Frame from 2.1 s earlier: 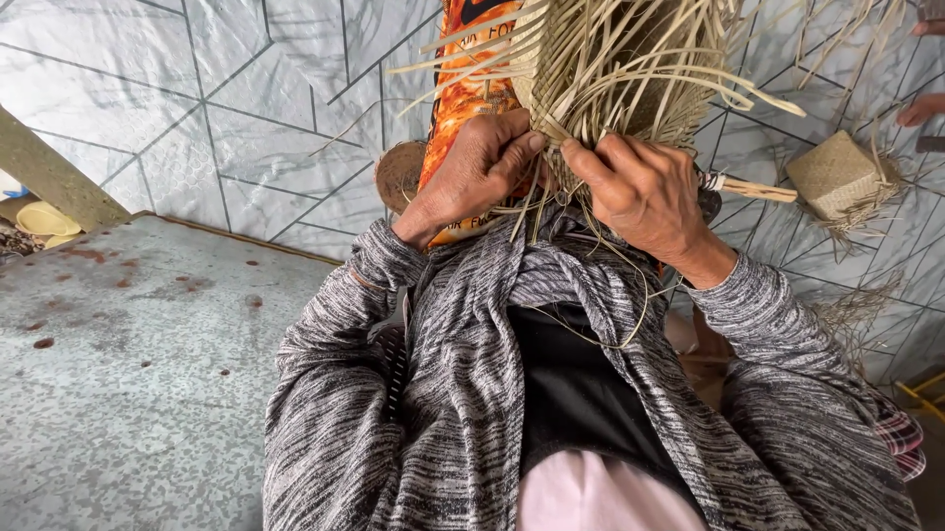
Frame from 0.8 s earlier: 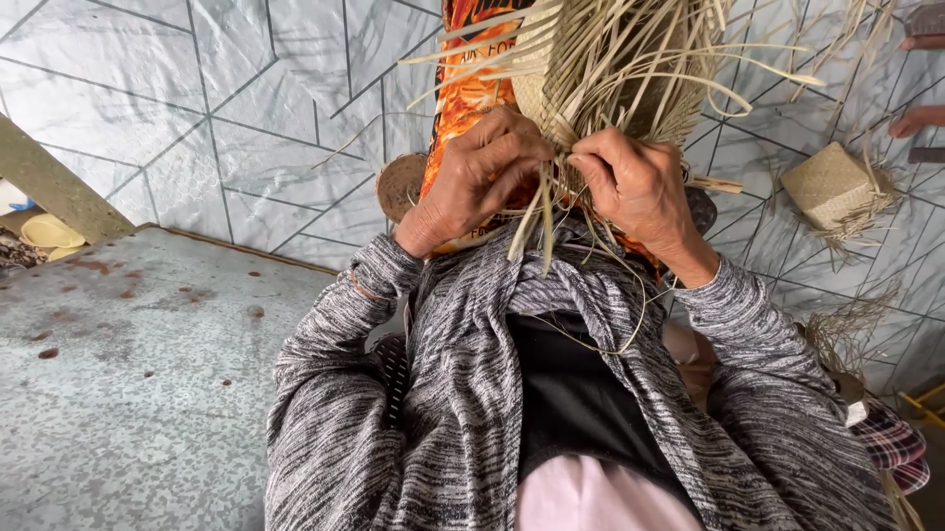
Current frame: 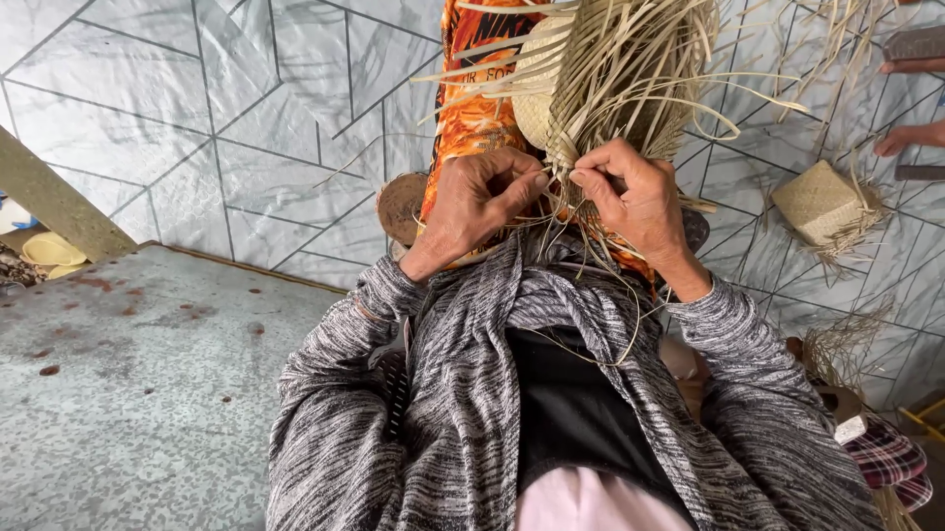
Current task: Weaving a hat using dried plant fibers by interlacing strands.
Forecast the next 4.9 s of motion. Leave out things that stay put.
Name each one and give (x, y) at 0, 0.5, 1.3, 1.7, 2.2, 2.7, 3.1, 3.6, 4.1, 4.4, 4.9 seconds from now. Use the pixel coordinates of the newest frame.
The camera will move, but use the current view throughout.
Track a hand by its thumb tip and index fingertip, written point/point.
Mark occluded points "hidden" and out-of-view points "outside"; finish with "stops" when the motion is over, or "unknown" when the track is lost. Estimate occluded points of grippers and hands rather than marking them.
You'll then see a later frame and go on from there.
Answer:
partly woven straw hat: (613, 86) (611, 90) (606, 98) (607, 98) (608, 110) (610, 110) (608, 110) (608, 103) stops
wooden stick clamp: (694, 204) (694, 204) (698, 212) (697, 218) (733, 237) (764, 258) (760, 257) (733, 233) (731, 231) (728, 230) (711, 214)
left hand: (547, 176)/(544, 184) (541, 174)/(540, 182) (553, 174)/(536, 183) (553, 178)/(533, 195) (542, 172)/(529, 196) (544, 167)/(525, 196) (536, 150)/(525, 176) (550, 162)/(536, 188) (547, 160)/(533, 188) (555, 171)/(537, 189) (556, 164)/(549, 190)
right hand: (578, 168)/(579, 168) (577, 168)/(578, 170) (576, 177)/(571, 184) (577, 184)/(560, 179) (634, 195)/(595, 178) (680, 198)/(641, 173) (683, 189)/(660, 169) (605, 188)/(573, 172) (601, 188)/(566, 168) (604, 189)/(563, 167) (591, 182)/(553, 166)

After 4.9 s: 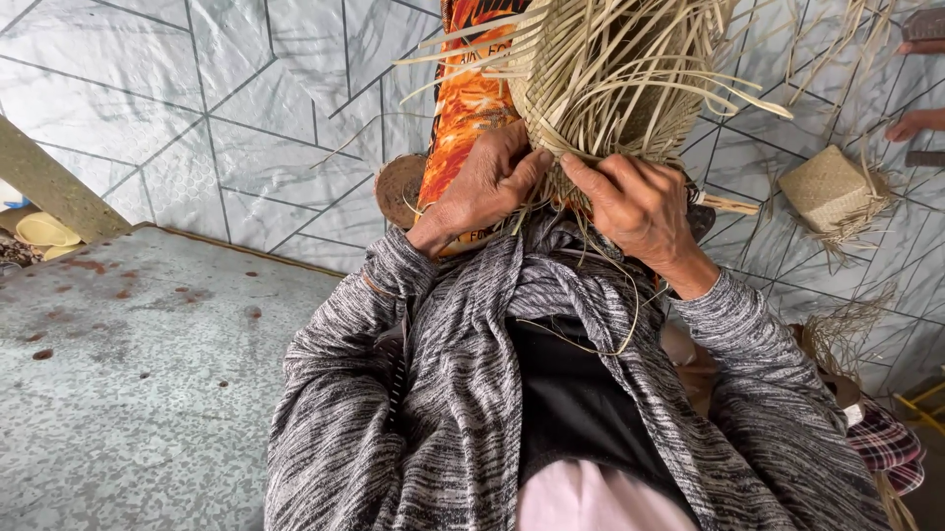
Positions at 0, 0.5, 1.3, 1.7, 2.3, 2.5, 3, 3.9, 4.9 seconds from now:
wooden stick clamp: (723, 204) (723, 198) (720, 194) (716, 186) (708, 182) (706, 184) stops
left hand: (563, 149)/(554, 177) (550, 152)/(544, 180) (549, 150)/(546, 185) (553, 147)/(537, 174) (533, 151)/(549, 152) (542, 155)/(547, 151) (540, 141)/(546, 142) (535, 160)/(532, 169) (532, 149)/(534, 158)
right hand: (599, 168)/(559, 151) (592, 165)/(557, 152) (583, 156)/(566, 159) (572, 152)/(565, 157) stops

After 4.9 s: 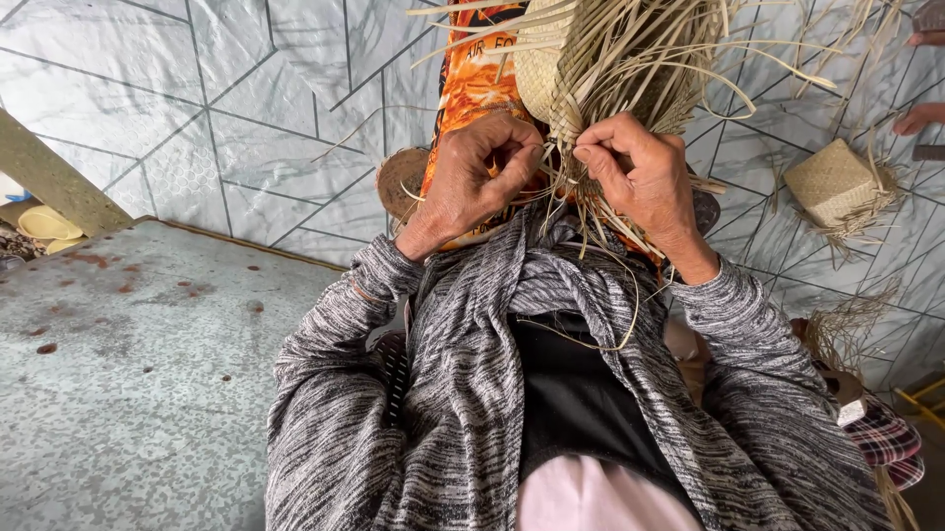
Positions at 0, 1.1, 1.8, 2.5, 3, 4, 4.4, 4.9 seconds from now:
partly woven straw hat: (617, 77) (669, 90) (707, 112) (690, 117) (687, 128) (661, 119) (678, 128) (677, 124)
wooden stick clamp: (706, 184) (758, 209) (764, 249) (758, 245) (774, 268) (808, 276) (808, 290) (782, 258)
left hand: (534, 145)/(537, 155) (575, 157)/(573, 161) (599, 179)/(576, 185) (594, 203)/(572, 214) (592, 195)/(573, 207) (565, 153)/(526, 173) (575, 161)/(549, 179) (586, 166)/(572, 187)
right hand: (578, 142)/(580, 145) (609, 158)/(607, 165) (607, 195)/(598, 205) (608, 200)/(595, 189) (638, 214)/(600, 190) (712, 209)/(649, 187) (670, 249)/(658, 232) (639, 200)/(600, 176)

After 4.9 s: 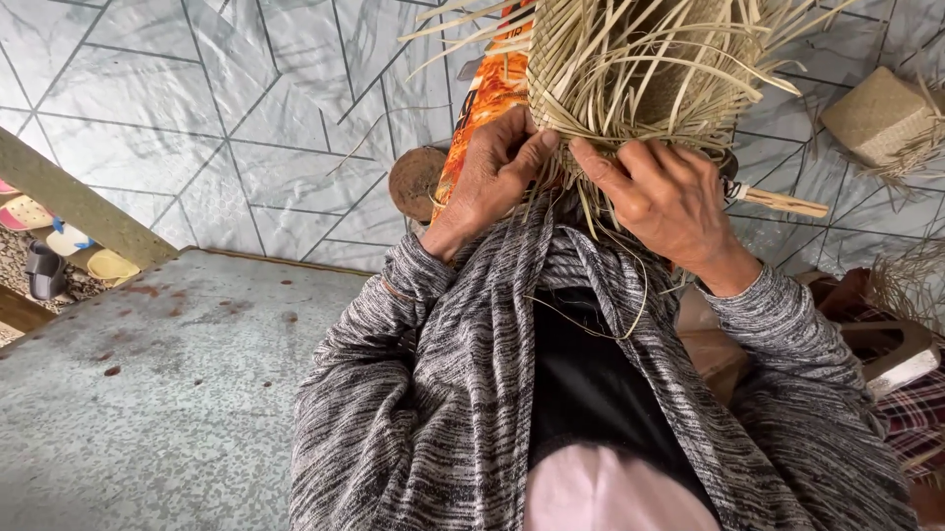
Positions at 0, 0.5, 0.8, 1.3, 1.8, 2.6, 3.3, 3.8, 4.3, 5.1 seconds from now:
wooden stick clamp: (777, 199) (764, 189) (756, 181) (765, 176) (738, 171) (733, 175) (720, 168) (723, 163) (721, 162) (715, 161)
left hand: (556, 134)/(547, 157) (554, 137)/(547, 155) (552, 137)/(547, 157) (550, 139)/(542, 157) (562, 134)/(556, 162) (543, 123)/(540, 162) (553, 132)/(546, 162) (528, 139)/(538, 137) (530, 144)/(528, 143) (530, 146)/(528, 144)
right hand: (622, 161)/(577, 143) (617, 159)/(568, 140) (611, 161)/(567, 145) (601, 155)/(562, 141) (605, 154)/(562, 139) (591, 141)/(552, 131) (581, 135)/(565, 149) (568, 131)/(571, 140) (563, 136)/(568, 140) (573, 136)/(574, 136)

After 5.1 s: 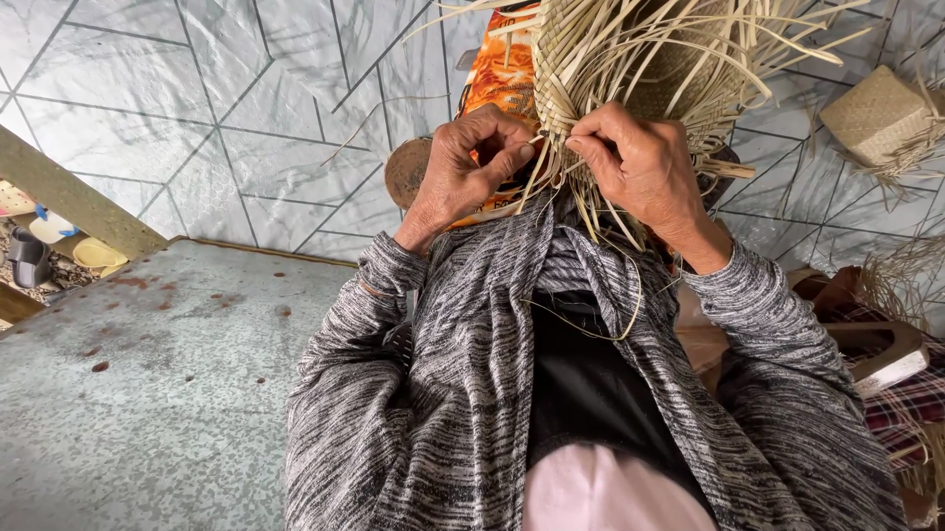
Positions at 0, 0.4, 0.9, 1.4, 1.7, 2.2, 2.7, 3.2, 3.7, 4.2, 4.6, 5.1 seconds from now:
partly woven straw hat: (644, 74) (641, 75) (643, 76) (644, 77) (648, 76) (612, 89) (607, 81) (592, 88) stops
wooden stick clamp: (723, 168) (721, 168) (719, 171) (716, 175) (717, 178) (713, 194) (710, 189) (707, 190) (725, 197) (801, 214) (780, 212) (752, 208)
left hand: (534, 148)/(532, 146) (536, 147)/(534, 145) (543, 141)/(540, 143) (544, 132)/(538, 142) (548, 139)/(542, 139) (531, 170)/(511, 184) (520, 176)/(506, 173) (514, 193)/(491, 202) (505, 178)/(487, 183) (490, 155)/(466, 189) (503, 147)/(481, 173) (507, 148)/(488, 182)
right hand: (578, 137)/(579, 138) (576, 134)/(577, 134) (576, 133)/(578, 137) (572, 138)/(584, 135) (572, 139)/(581, 138) (554, 166)/(535, 172) (552, 166)/(540, 167) (550, 183)/(515, 178) (572, 186)/(523, 175) (657, 156)/(602, 167) (643, 221)/(674, 233) (595, 156)/(536, 161)

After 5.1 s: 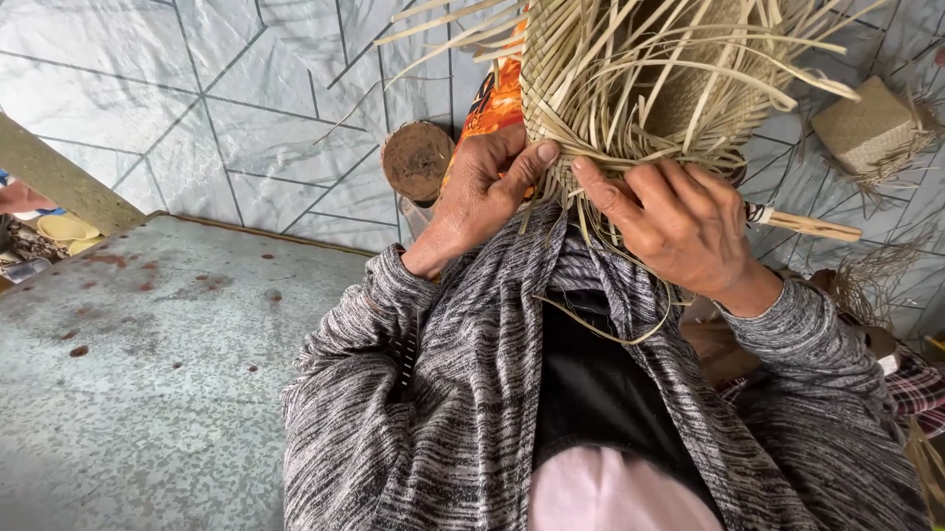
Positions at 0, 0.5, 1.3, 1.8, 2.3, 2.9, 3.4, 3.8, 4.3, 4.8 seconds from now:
wooden stick clamp: (802, 224) (803, 227) (764, 197) (764, 210) (767, 172) (757, 183) (754, 179) (751, 178) stops
left hand: (552, 146)/(526, 181) (565, 167)/(546, 184) (583, 165)/(568, 196) (566, 166)/(556, 205) (565, 158)/(562, 196) (560, 151)/(568, 164) (544, 170)/(557, 166) (561, 198)/(561, 193) (551, 168)/(543, 177) (557, 174)/(546, 169)
right hand: (635, 159)/(578, 161) (603, 186)/(574, 162) (606, 176)/(565, 162) (595, 174)/(569, 183) (598, 159)/(579, 163) (590, 154)/(578, 153) (582, 157)/(580, 159) (584, 157)/(582, 162) stops

